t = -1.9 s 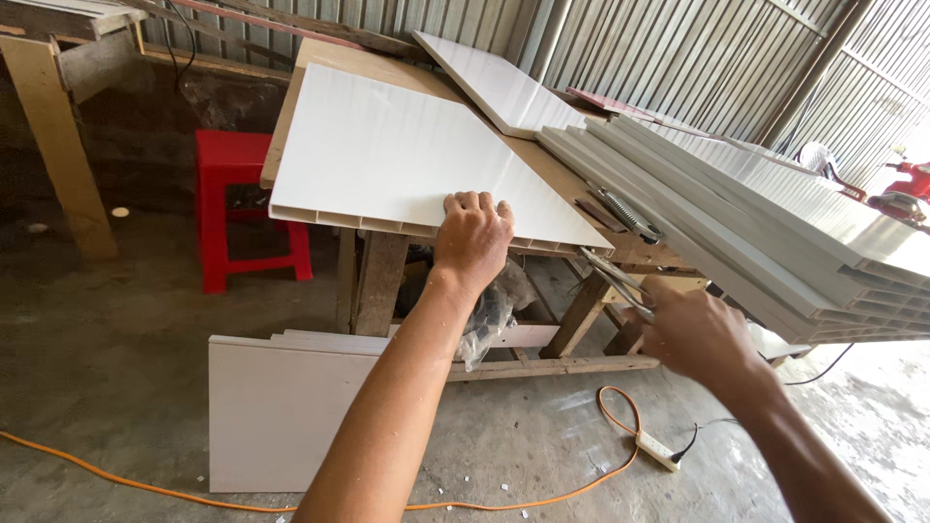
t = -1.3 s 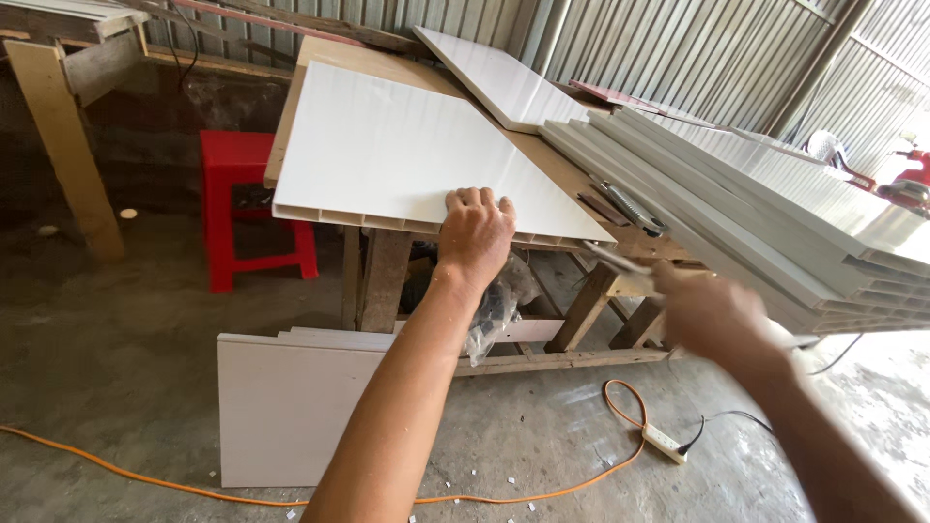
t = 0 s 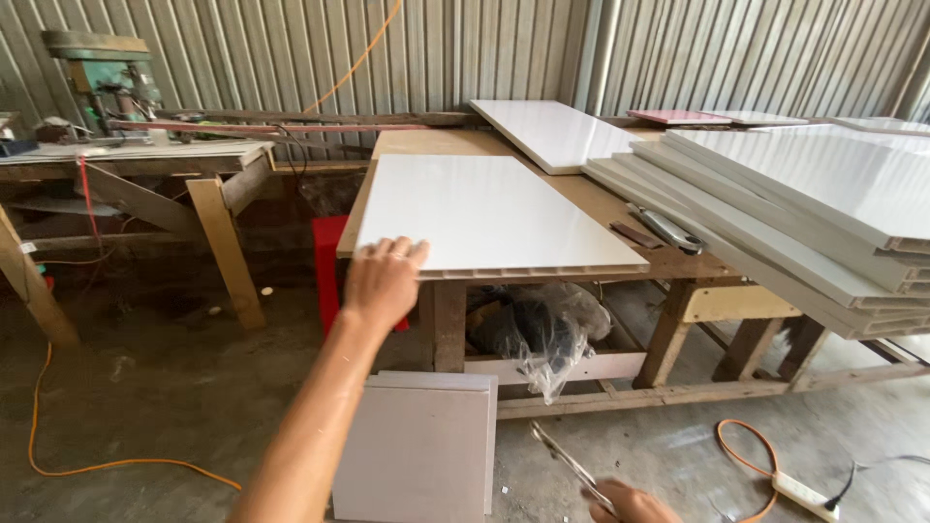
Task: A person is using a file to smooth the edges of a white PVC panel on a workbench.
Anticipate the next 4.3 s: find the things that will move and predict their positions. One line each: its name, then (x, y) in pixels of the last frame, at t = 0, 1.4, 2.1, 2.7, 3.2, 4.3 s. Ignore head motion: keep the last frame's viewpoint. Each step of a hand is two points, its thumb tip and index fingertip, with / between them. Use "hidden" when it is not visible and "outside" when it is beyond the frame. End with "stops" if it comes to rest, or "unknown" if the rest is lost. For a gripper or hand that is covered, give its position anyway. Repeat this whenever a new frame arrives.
white hollow PVC panel: (472, 209) (457, 216) (445, 214) (440, 216) (441, 215) (463, 212)
metal pliers: (571, 463) (571, 302) (545, 292) (542, 291) (573, 285) (625, 386)
left hand: (403, 273)/(428, 250) (421, 282)/(433, 259) (406, 282)/(425, 263) (406, 278)/(424, 264) (400, 275)/(427, 255) (384, 284)/(419, 257)
right hand: (596, 508)/(590, 498) (607, 370)/(605, 330) (564, 351)/(578, 339) (565, 329)/(584, 315) (633, 313)/(589, 283) (651, 417)/(679, 424)

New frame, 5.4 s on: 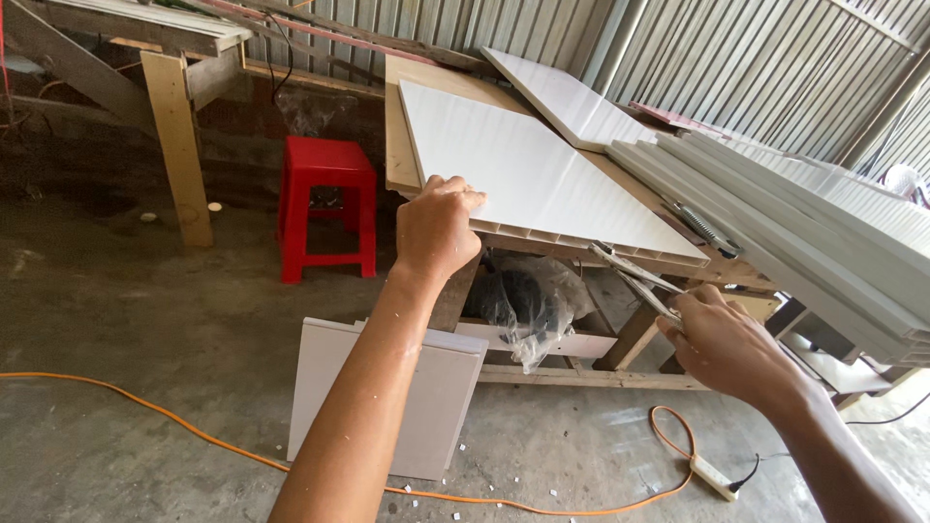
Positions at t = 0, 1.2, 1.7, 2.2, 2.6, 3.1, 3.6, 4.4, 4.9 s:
white hollow PVC panel: (516, 166) (511, 163) (510, 164) (521, 164) (519, 166) (525, 168) (541, 170) stops
metal pliers: (636, 279) (599, 261) (620, 266) (572, 244) (623, 266) (612, 266) (584, 251) (589, 250) (576, 252)
right hand: (662, 330)/(683, 343) (606, 306)/(636, 296) (609, 302)/(646, 292) (547, 330)/(549, 302) (620, 304)/(641, 289) (627, 308)/(647, 301) (563, 312)/(571, 311) (610, 330)/(621, 325) (556, 327)/(579, 307)

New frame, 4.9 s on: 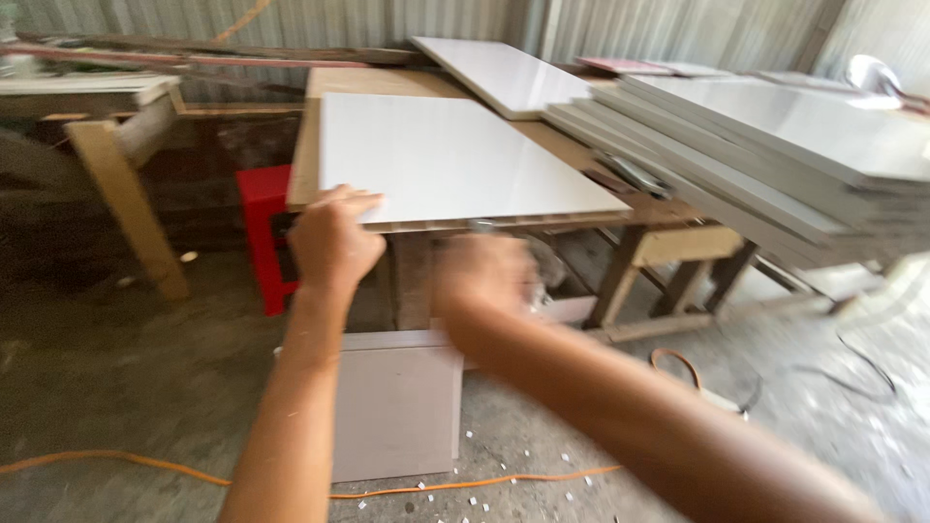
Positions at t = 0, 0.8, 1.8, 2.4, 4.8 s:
white hollow PVC panel: (433, 155) (427, 157) (418, 158) (426, 159) (463, 154)
metal pliers: (482, 230) (505, 237) (537, 230) (541, 235) hidden
left hand: (360, 237)/(384, 210) (357, 238)/(380, 214) (365, 237)/(385, 213) (365, 238)/(386, 212) (474, 260)/(494, 236)
right hand: (479, 306)/(499, 282) (532, 285)/(545, 268) (585, 262)/(579, 243) (590, 268)/(579, 250) unknown

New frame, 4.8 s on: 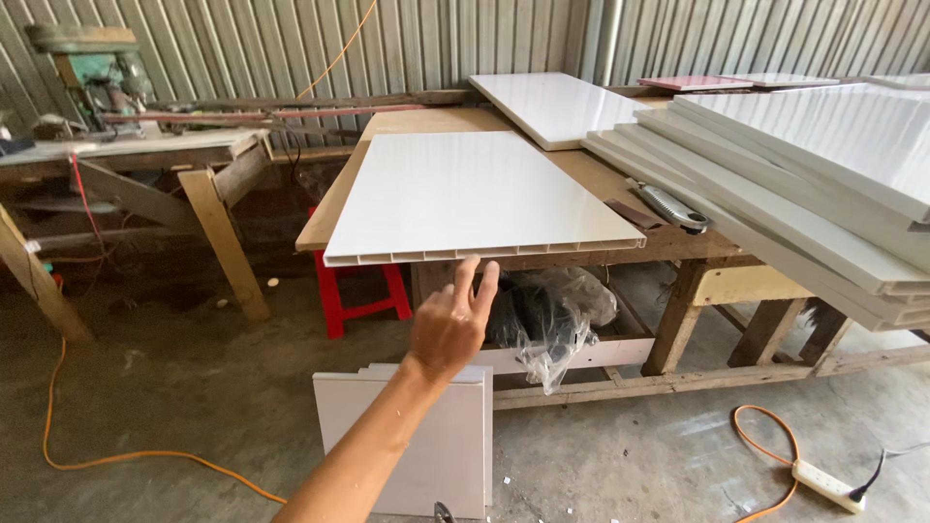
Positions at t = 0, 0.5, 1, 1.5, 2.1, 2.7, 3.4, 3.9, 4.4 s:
white hollow PVC panel: (465, 189) (465, 189) (465, 189) (458, 192) (454, 196) (443, 198) stops
metal pliers: hidden hidden (472, 511) (553, 290) (536, 281) (526, 273) (523, 269) (529, 270) (431, 288)
left hand: (469, 296)/(490, 272) (485, 292)/(487, 262) (498, 281)/(495, 271) (488, 276)/(456, 232) (444, 252)/(456, 244) (448, 253)/(453, 244) (457, 259)/(454, 247) (418, 264)/(420, 248) (362, 278)/(365, 238)

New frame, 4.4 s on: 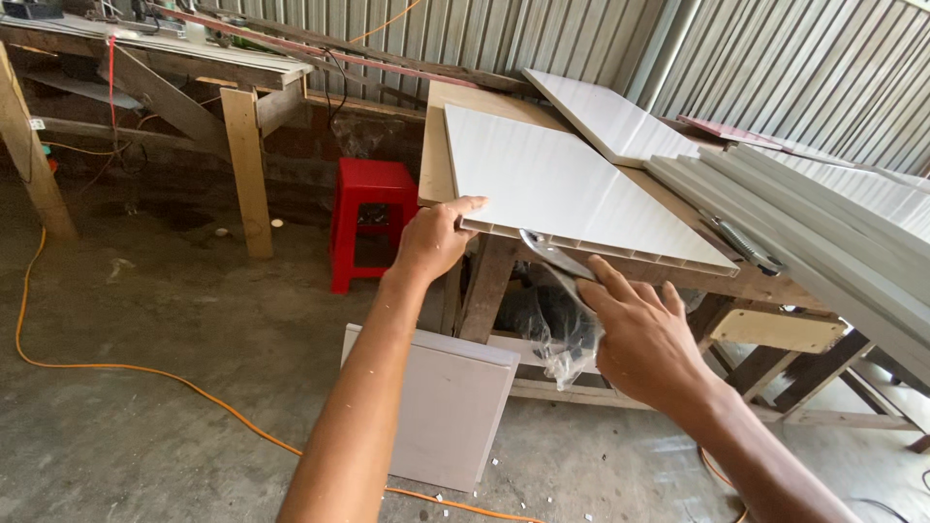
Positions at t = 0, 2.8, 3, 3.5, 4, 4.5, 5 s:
white hollow PVC panel: (557, 186) (580, 182) (579, 184) (561, 187) (542, 185) (530, 186) (532, 184)
metal pliers: (562, 266) hidden (616, 430) (555, 282) (538, 261) (509, 258) (494, 245)
left hand: (474, 241)/(485, 204) (489, 214)/(472, 249) (491, 213)/(492, 241) (495, 212)/(498, 238) (493, 218)/(487, 231) stops

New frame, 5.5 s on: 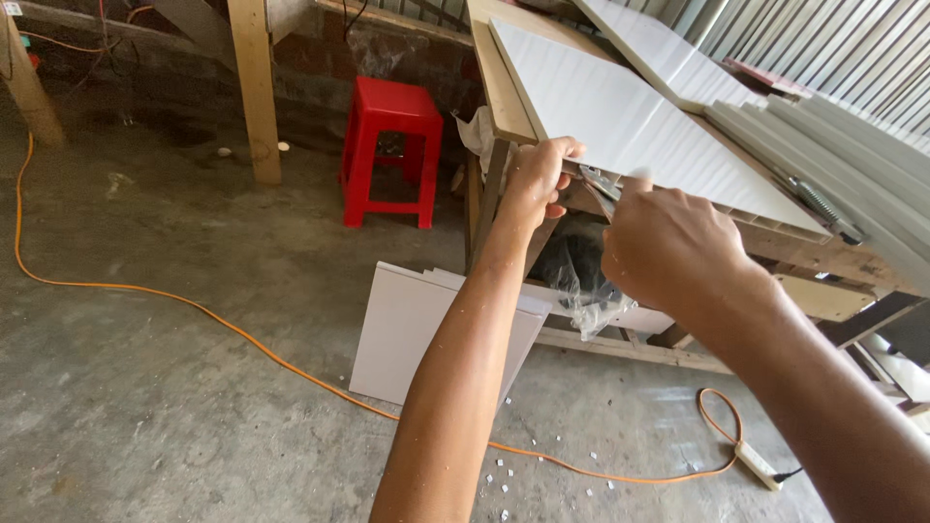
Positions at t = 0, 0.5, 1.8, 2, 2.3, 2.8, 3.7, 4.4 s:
white hollow PVC panel: (622, 122) (624, 123) (666, 144) (661, 121) (669, 124) stops
metal pliers: (603, 192) (638, 205) (585, 203) (636, 199) (638, 201) (635, 202) (625, 209) (638, 208)
left hand: (584, 153)/(573, 171) (578, 158)/(570, 168) (602, 171)/(586, 170) (582, 159)/(578, 187) stops
right hand: (632, 239)/(645, 209) (714, 261)/(670, 235) (560, 263)/(565, 265) (687, 259)/(677, 249) (704, 254)/(681, 241) (714, 254)/(670, 229) (678, 274)/(662, 277) (677, 263)/(676, 274)

